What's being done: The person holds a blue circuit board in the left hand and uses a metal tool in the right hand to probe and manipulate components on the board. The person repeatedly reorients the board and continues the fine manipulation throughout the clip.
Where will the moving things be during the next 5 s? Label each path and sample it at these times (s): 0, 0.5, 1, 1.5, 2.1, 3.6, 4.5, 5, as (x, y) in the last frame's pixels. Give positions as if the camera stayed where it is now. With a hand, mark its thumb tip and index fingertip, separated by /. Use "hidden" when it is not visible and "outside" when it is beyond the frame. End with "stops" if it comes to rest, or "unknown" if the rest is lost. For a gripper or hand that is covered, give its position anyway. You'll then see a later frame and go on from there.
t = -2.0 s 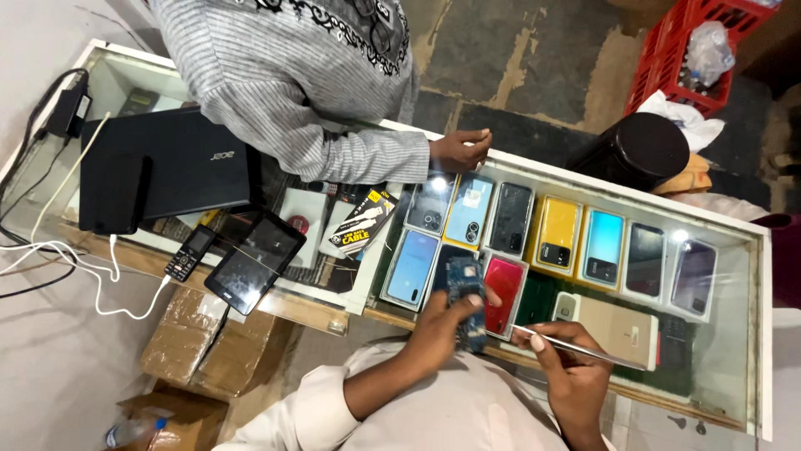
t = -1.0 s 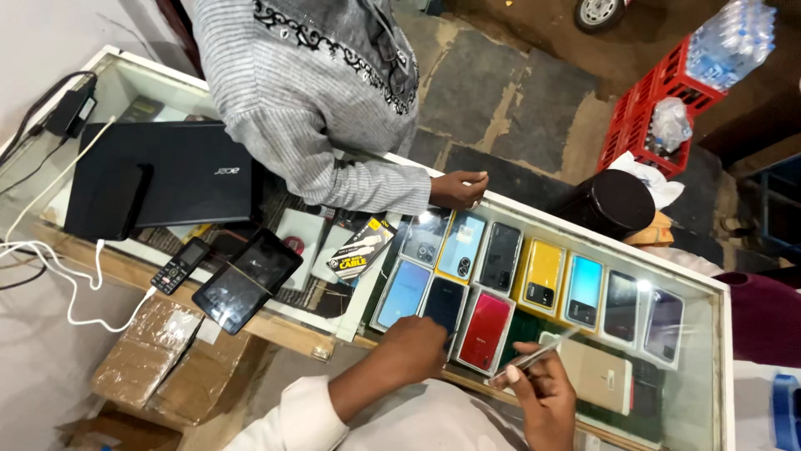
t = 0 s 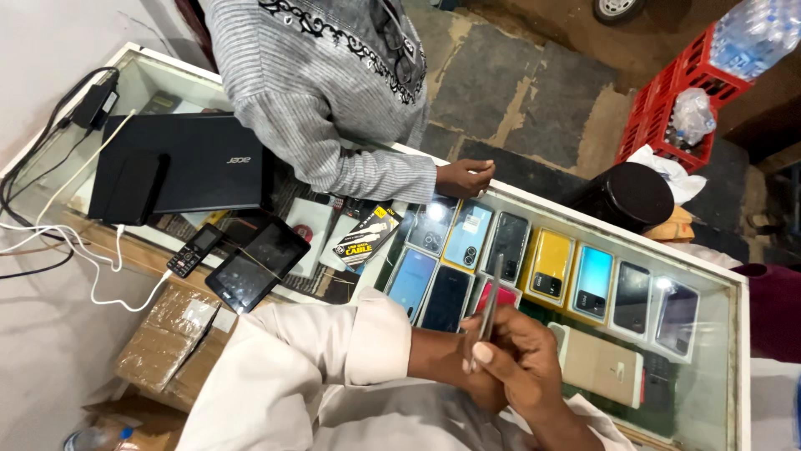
long metal tweezers: (488, 313) (635, 350) (605, 375) (592, 389) (611, 406) (581, 414) (583, 417) (584, 409)
left hand: (509, 406)/(500, 395) (540, 390)/(526, 377) (500, 313)/(502, 320) (501, 313)/(505, 321) (510, 301)/(516, 310) (502, 302)/(520, 324) (505, 303)/(520, 326) (509, 299)/(522, 327)
right hand: (479, 346)/(467, 329) (581, 356)/(594, 337) (555, 357)/(569, 351) (543, 362)/(555, 358) (563, 370)/(581, 372) (534, 363)/(555, 373) (534, 359)/(554, 366) (531, 359)/(550, 364)

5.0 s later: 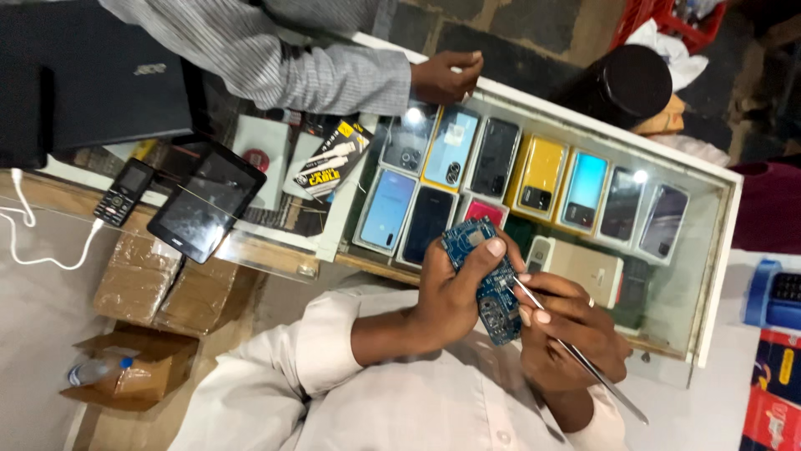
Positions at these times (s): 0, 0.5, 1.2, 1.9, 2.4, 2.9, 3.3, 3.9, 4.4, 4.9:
blue circuit board: (487, 279) (486, 283) (480, 286) (482, 285) (478, 291) (485, 295) (487, 296) (494, 288) stops
long metal tweezers: (578, 352) (573, 356) (568, 360) (568, 360) (575, 368) (581, 376) (582, 378) (588, 363) stops
left hand: (501, 239)/(515, 267) (498, 243)/(512, 270) (496, 244)/(508, 273) (498, 244)/(512, 272) (489, 249)/(508, 278) (496, 255)/(513, 281) (500, 255)/(517, 280) (506, 248)/(523, 274) stops
right hand: (522, 300)/(545, 308) (519, 299)/(537, 308) (511, 304)/(530, 312) (517, 301)/(538, 314) (517, 315)/(540, 325) (524, 313)/(548, 329) (526, 313)/(552, 330) (533, 303)/(556, 317) (523, 306)/(548, 321) (525, 301)/(545, 315)

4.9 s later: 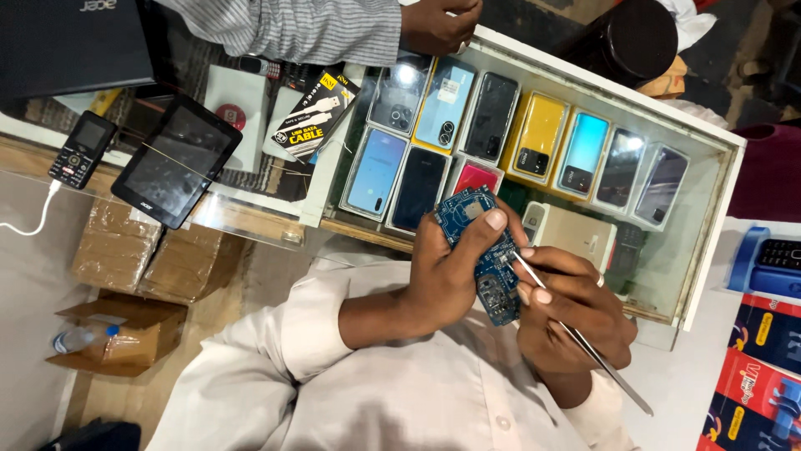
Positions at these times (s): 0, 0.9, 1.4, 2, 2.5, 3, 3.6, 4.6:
blue circuit board: (484, 256) (485, 255) (487, 257) (486, 260) (483, 260) (475, 262) (469, 260) (479, 257)
long metal tweezers: (579, 335) (576, 336) (578, 338) (575, 343) (569, 343) (565, 344) (555, 338) (568, 306)
left hand: (498, 211)/(516, 241) (499, 210)/(515, 242) (499, 212)/(516, 244) (501, 217)/(518, 247) (496, 217)/(515, 249) (489, 219)/(505, 248) (481, 217)/(495, 244) (500, 218)/(508, 244)
right hand: (521, 267)/(541, 283) (509, 274)/(539, 289) (523, 271)/(548, 286) (518, 272)/(545, 289) (520, 275)/(545, 291) (507, 282)/(531, 299) (502, 282)/(522, 294) (517, 278)/(530, 279)

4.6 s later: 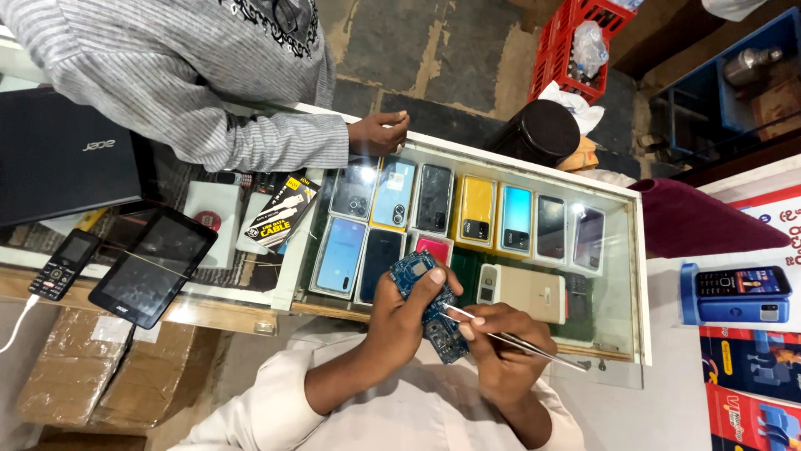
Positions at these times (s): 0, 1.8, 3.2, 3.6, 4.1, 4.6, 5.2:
blue circuit board: (431, 307) (480, 304) (433, 312) (443, 313) (453, 311) (468, 310) (467, 313)
long metal tweezers: (514, 341) (558, 356) (517, 346) (530, 343) (537, 344) (549, 343) (548, 326)
right hand: (469, 324)/(479, 322) (515, 327)/(531, 335) (469, 329)/(480, 327) (480, 325)/(497, 325) (489, 324)/(506, 324) (505, 324)/(520, 323) (501, 318)/(516, 311)

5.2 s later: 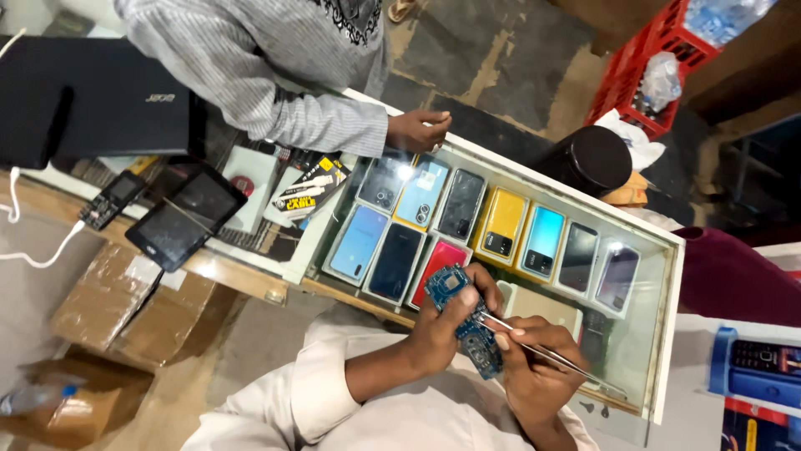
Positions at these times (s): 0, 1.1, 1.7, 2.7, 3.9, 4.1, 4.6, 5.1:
blue circuit board: (466, 322) (542, 363) (501, 341) (522, 349) (501, 349) (497, 347) (504, 350) (497, 355)
long metal tweezers: (549, 355) (619, 391) (586, 380) (617, 413) (592, 426) (589, 419) (589, 428) (584, 431)
left hand: (473, 290)/(492, 304) (540, 326)/(556, 342) (504, 304)/(519, 324) (529, 310)/(546, 336) (508, 313)/(526, 345) (505, 312)/(525, 339) (510, 314)/(530, 340) (503, 318)/(522, 343)
right hand: (502, 336)/(520, 333) (562, 368)/(582, 367) (534, 353)/(554, 354) (560, 372)/(587, 378) (543, 367)/(560, 379) (535, 367)/(553, 378) (540, 365)/(556, 378) (534, 370)/(548, 383)

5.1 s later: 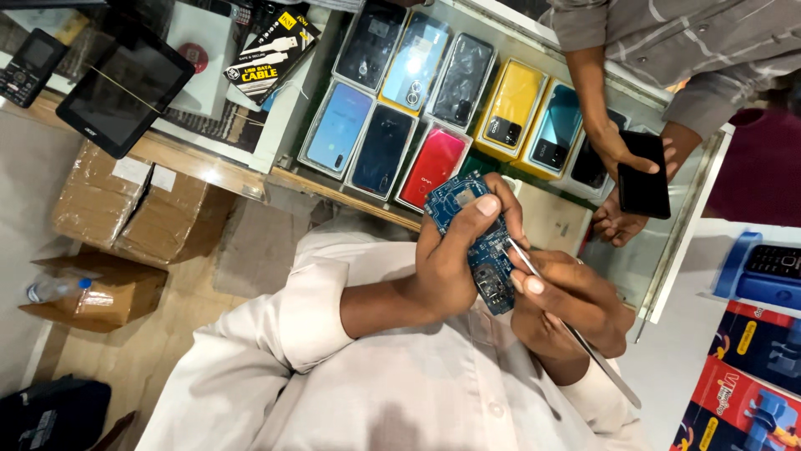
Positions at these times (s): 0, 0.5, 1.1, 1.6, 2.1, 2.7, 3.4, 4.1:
blue circuit board: (478, 243) (473, 250) (473, 256) (484, 290) (482, 279) (479, 262) (475, 260) (478, 256)
long metal tweezers: (571, 326) (567, 332) (567, 341) (577, 384) (584, 378) (576, 356) (572, 349) (570, 346)
left hand: (488, 199)/(510, 229) (484, 202)/(507, 236) (485, 211)/(509, 250) (507, 255)/(526, 298) (502, 237)/(519, 283) (495, 220)/(513, 263) (488, 216)/(511, 257) (489, 213)/(512, 250)
right hand: (522, 262)/(535, 275) (512, 270)/(530, 284) (501, 280)/(527, 296) (520, 316)/(561, 343) (520, 308)/(555, 324) (518, 291)/(545, 304) (516, 286)/(536, 302) (517, 280)/(542, 296)

